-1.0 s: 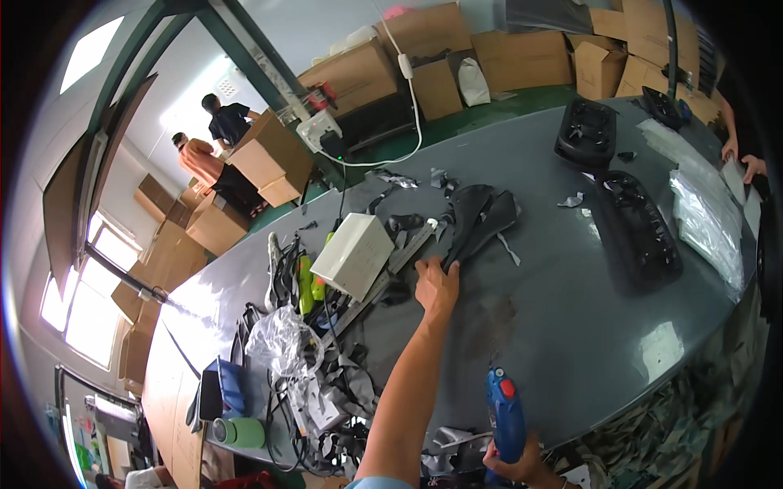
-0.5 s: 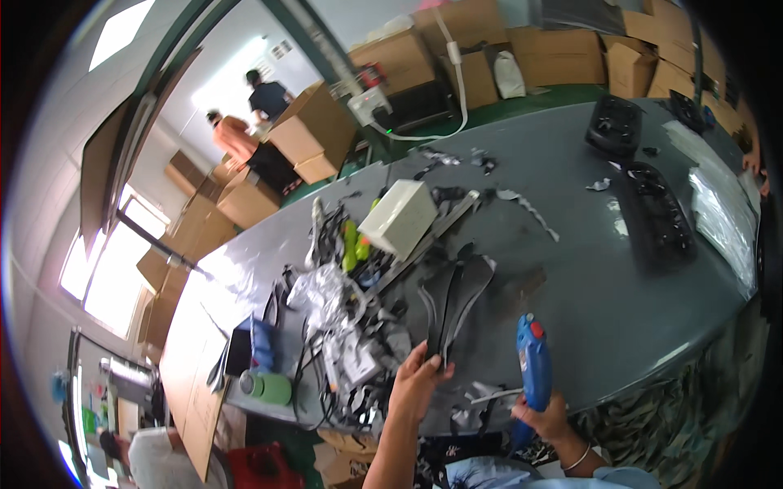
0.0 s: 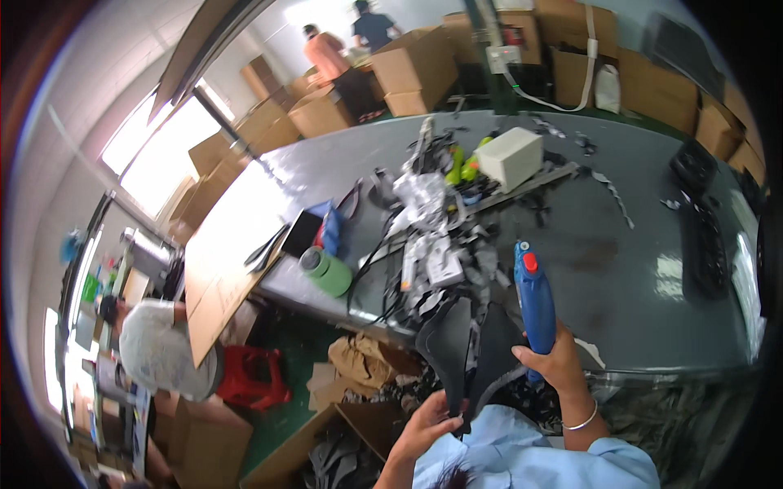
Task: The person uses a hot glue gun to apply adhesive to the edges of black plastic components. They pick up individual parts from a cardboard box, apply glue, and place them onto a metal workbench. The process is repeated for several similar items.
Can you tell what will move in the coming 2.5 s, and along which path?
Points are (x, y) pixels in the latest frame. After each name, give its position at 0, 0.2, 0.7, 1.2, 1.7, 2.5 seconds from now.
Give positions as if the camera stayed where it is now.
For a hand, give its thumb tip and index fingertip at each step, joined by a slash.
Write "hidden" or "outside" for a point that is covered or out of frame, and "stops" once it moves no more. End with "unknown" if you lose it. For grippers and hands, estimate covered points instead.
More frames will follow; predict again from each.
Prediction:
blue handheld power tool with red button: (536, 306) (493, 326) (424, 412) (409, 421) (419, 349) (412, 419)
black bicycle saddle piece: (470, 355) (445, 396) (351, 407) (356, 416) (407, 422) (311, 443)
left hand: (456, 416)/(457, 393) (397, 397)/(425, 382) (334, 436)/(343, 386) (358, 444)/(346, 402) (371, 425)/(374, 414) (304, 441)/(308, 398)
right hand: (516, 351)/(528, 323) (485, 375)/(496, 343) (433, 448)/(457, 420) (422, 456)/(440, 427) (423, 398)/(436, 370) (424, 454)/(444, 427)

